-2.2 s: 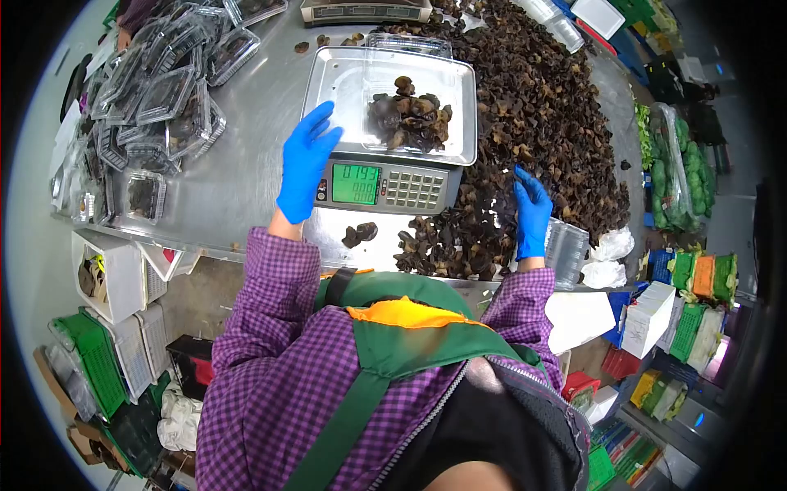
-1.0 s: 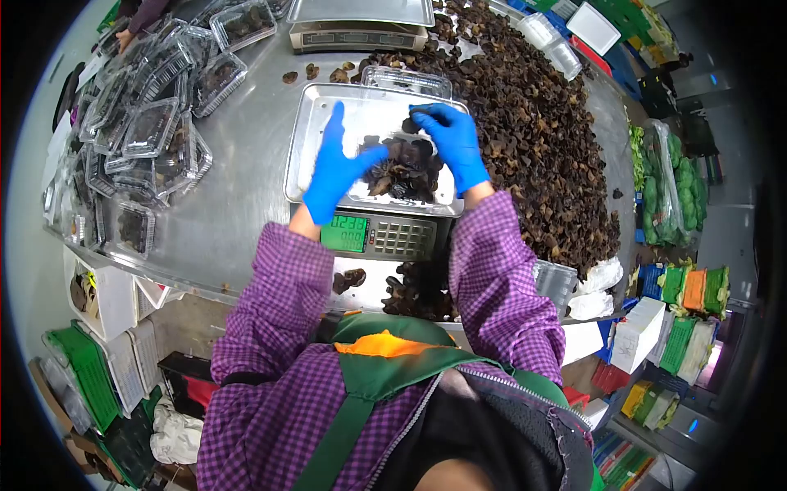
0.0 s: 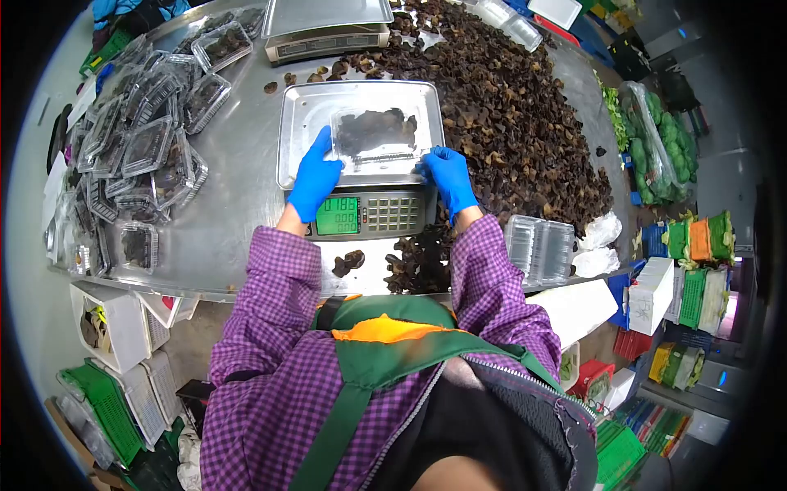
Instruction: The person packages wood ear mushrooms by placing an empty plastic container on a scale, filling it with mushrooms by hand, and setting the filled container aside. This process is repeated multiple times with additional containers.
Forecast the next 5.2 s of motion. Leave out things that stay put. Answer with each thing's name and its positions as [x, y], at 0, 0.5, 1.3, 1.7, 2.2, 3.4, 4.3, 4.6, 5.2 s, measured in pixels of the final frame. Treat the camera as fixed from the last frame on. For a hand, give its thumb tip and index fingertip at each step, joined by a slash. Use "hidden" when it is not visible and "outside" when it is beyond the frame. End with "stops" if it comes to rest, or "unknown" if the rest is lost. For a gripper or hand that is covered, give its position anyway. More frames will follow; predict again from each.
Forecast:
clear plastic clamshell container: [375, 134] [376, 129] [376, 129] [346, 131] hidden hidden hidden hidden hidden
clear plastic clamshell container: hidden [536, 250] [540, 248] [550, 229] [529, 188] [448, 154] [365, 109] [378, 112] [383, 126]
handful of wood ear mushrooms: hidden hidden hidden hidden hidden hidden [468, 118] [384, 122] [388, 141]
left hand: [341, 163]/[330, 126] [272, 168]/[262, 148] [354, 127]/[322, 107] [320, 121]/[313, 109] [117, 86]/[118, 81] [418, 117]/[409, 75] [345, 153]/[323, 118] [359, 163]/[343, 119] [329, 172]/[315, 137]
right hand: [422, 155]/[420, 157] [503, 245]/[514, 239] [523, 252]/[528, 253] [548, 229]/[553, 236] [514, 202]/[518, 195] [463, 146]/[469, 106] [464, 132]/[467, 109] [381, 145]/[392, 112] [469, 183]/[474, 155]

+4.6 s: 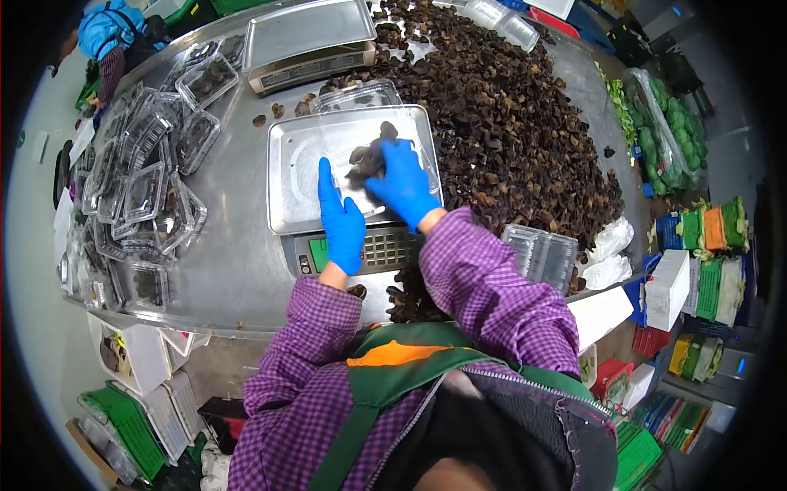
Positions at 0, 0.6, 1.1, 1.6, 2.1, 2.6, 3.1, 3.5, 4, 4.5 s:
clear plastic clamshell container: [363, 147] [370, 162] [370, 162] [371, 161] [372, 159] [372, 161] [372, 161] [371, 156] [374, 150] [381, 179]
handful of wood ear mushrooms: [371, 157] [376, 177] stops
left hand: [348, 205]/[325, 162] [319, 216]/[300, 182] [295, 222]/[277, 196] [368, 212]/[332, 171] [353, 206]/[324, 173] [334, 202]/[311, 174] [341, 198]/[325, 164] [330, 153]/[315, 138] [310, 122]/[316, 110] [343, 212]/[324, 173]
right hand: [370, 183]/[379, 145] [468, 208]/[472, 178] [480, 210]/[483, 202] [442, 179]/[442, 164] [428, 162]/[421, 145] [467, 198]/[467, 182] [469, 200]/[477, 181] [423, 134]/[419, 109] [417, 145]/[420, 126] [428, 197]/[424, 187]

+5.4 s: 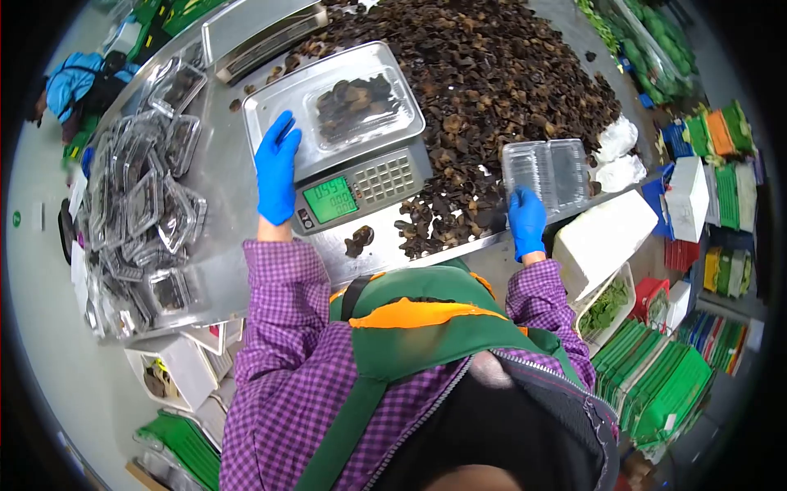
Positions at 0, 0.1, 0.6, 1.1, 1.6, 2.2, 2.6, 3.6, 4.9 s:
clear plastic clamshell container: [359, 108] [359, 108] [354, 113] [89, 143] hidden hidden hidden hidden hidden
clear plastic clamshell container: [545, 176] [549, 174] [577, 160] [521, 139] [502, 126] [574, 131] [512, 104] [328, 91] [342, 100]
stack of empty clear plastic containers: [545, 178] [549, 177] [579, 163] [519, 142] [499, 130] [532, 166] [540, 147] stops
handful of wood ear mushrooms: [355, 104] [355, 104] [353, 111] [87, 142] hidden hidden hidden hidden hidden
handful of wood ear mushrooms: hidden hidden hidden hidden hidden hidden hidden [498, 76] [349, 108]
left hand: [295, 133]/[287, 115] [297, 124]/[288, 108] [338, 106]/[327, 97] [99, 163]/[91, 158] [369, 81]/[352, 54] [489, 191]/[496, 156] [495, 116]/[488, 100] [311, 125]/[298, 122] [313, 151]/[285, 130]
right hand: [514, 194]/[517, 190] [522, 189]/[525, 186] [583, 175]/[586, 169] [549, 132]/[549, 137] [527, 135]/[528, 129] [601, 174]/[598, 163] [521, 164]/[516, 145] [486, 85]/[492, 70] [407, 80]/[407, 54]

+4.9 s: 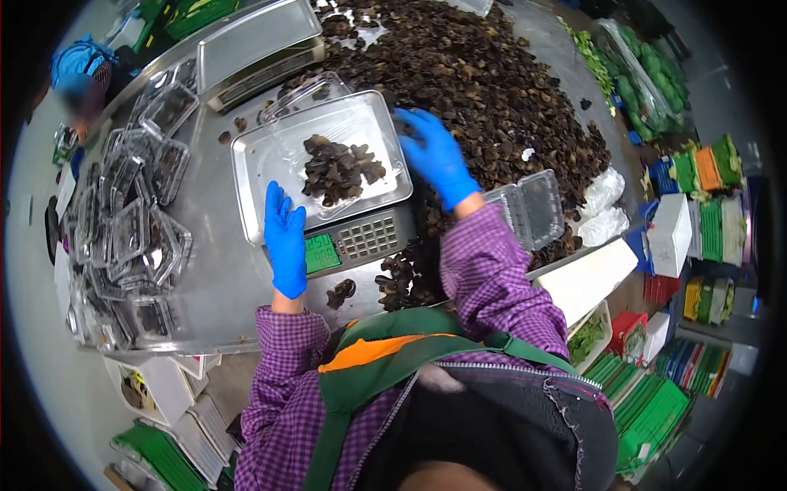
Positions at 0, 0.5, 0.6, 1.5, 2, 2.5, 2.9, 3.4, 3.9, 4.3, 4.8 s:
clear plastic clamshell container: [332, 153] [332, 153] [332, 153] [332, 153] [332, 153] [332, 153] [332, 153] [332, 153] [331, 154] [333, 155] [346, 165]
left hand: [300, 212]/[273, 186] [290, 222]/[270, 197] [283, 227]/[265, 203] [269, 214]/[262, 196] [271, 216]/[264, 199] [261, 220]/[252, 204] [271, 212]/[265, 195] [269, 213]/[264, 195] [279, 173]/[269, 160] [257, 144]/[266, 130] [310, 214]/[290, 181]
right hand: [400, 144]/[403, 115] [445, 175]/[441, 168] [441, 166]/[437, 159] [432, 204]/[439, 185] [400, 156]/[396, 146] [392, 139]/[390, 107] [439, 191]/[442, 173] [438, 167]/[432, 163] [383, 142]/[381, 117] [408, 133]/[404, 122] [406, 168]/[407, 157]

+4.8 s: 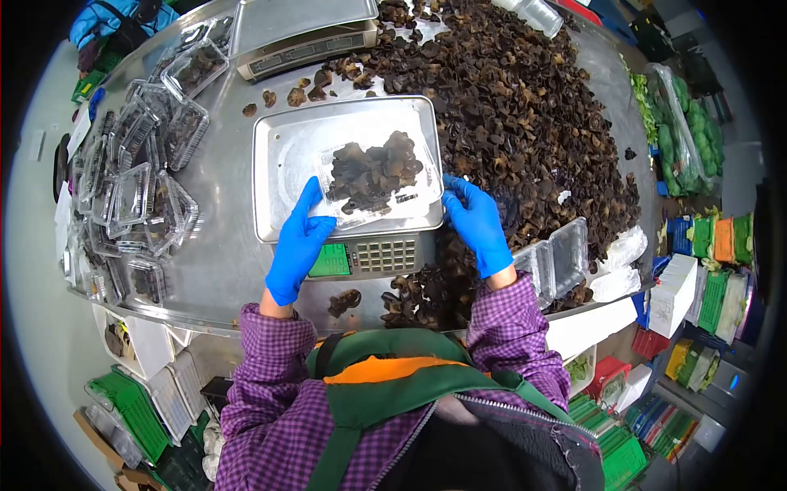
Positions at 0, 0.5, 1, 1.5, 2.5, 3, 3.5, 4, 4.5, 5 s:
clear plastic clamshell container: [379, 176] [375, 173] [376, 179] [372, 176] [372, 176] [372, 176] [359, 190] [136, 166] [146, 220] hidden
clear plastic clamshell container: hidden hidden [549, 267] [540, 281] [543, 278] [604, 262] [550, 115] [355, 142] [339, 167] [349, 157]
handful of wood ear mushrooms: [375, 172] [374, 170] [370, 170] [370, 170] [370, 170] [370, 170] [362, 188] [130, 159] hidden hidden
left hand: [330, 225]/[313, 182] [335, 222]/[318, 179] [340, 221]/[319, 178] [274, 263]/[264, 235] [232, 264]/[228, 236] [314, 189]/[292, 157] [332, 195]/[314, 172] [138, 215]/[135, 208] [146, 184]/[150, 164] [227, 246]/[224, 227]
right hand: [444, 194]/[446, 181] [446, 198]/[454, 179] [432, 189]/[427, 193] [514, 269]/[527, 247] [520, 301]/[529, 305] [578, 300]/[589, 289] [525, 246]/[528, 230] [370, 218]/[346, 200] [384, 218]/[392, 170] [485, 199]/[520, 175]

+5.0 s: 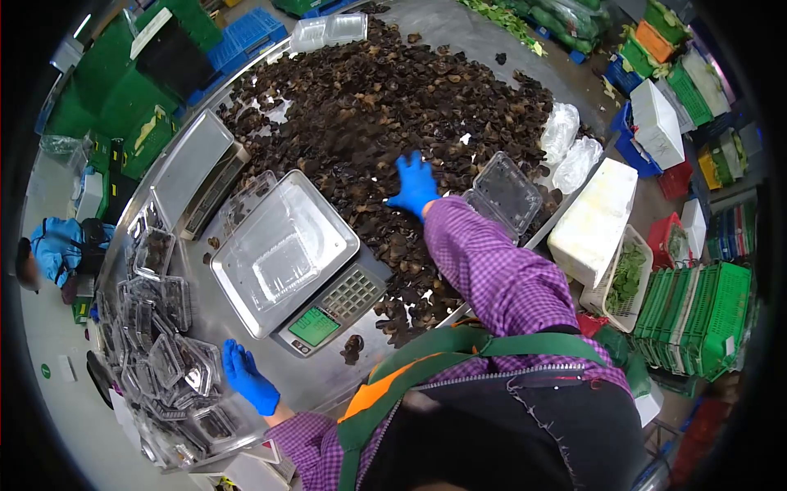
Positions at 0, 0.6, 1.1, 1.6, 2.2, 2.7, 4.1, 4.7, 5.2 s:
clear plastic clamshell container: [275, 248] [275, 248] [283, 236] [279, 234] [282, 231] [281, 240] stops
handful of wood ear mushrooms: hidden hidden [387, 160] [281, 255] [293, 249] stops
left hand: [235, 354]/[227, 343] [259, 286]/[241, 279] [278, 285]/[255, 280] [282, 285]/[258, 273] [280, 283]/[261, 271] [287, 292]/[265, 281] [247, 335]/[232, 327] unknown
right hand: [392, 200]/[405, 160] [378, 161]/[376, 133] [386, 172]/[379, 155] [296, 255]/[274, 248] [338, 159]/[331, 130] [376, 171]/[364, 150] [379, 203]/[370, 192] [289, 246]/[278, 234] [382, 160]/[373, 151]

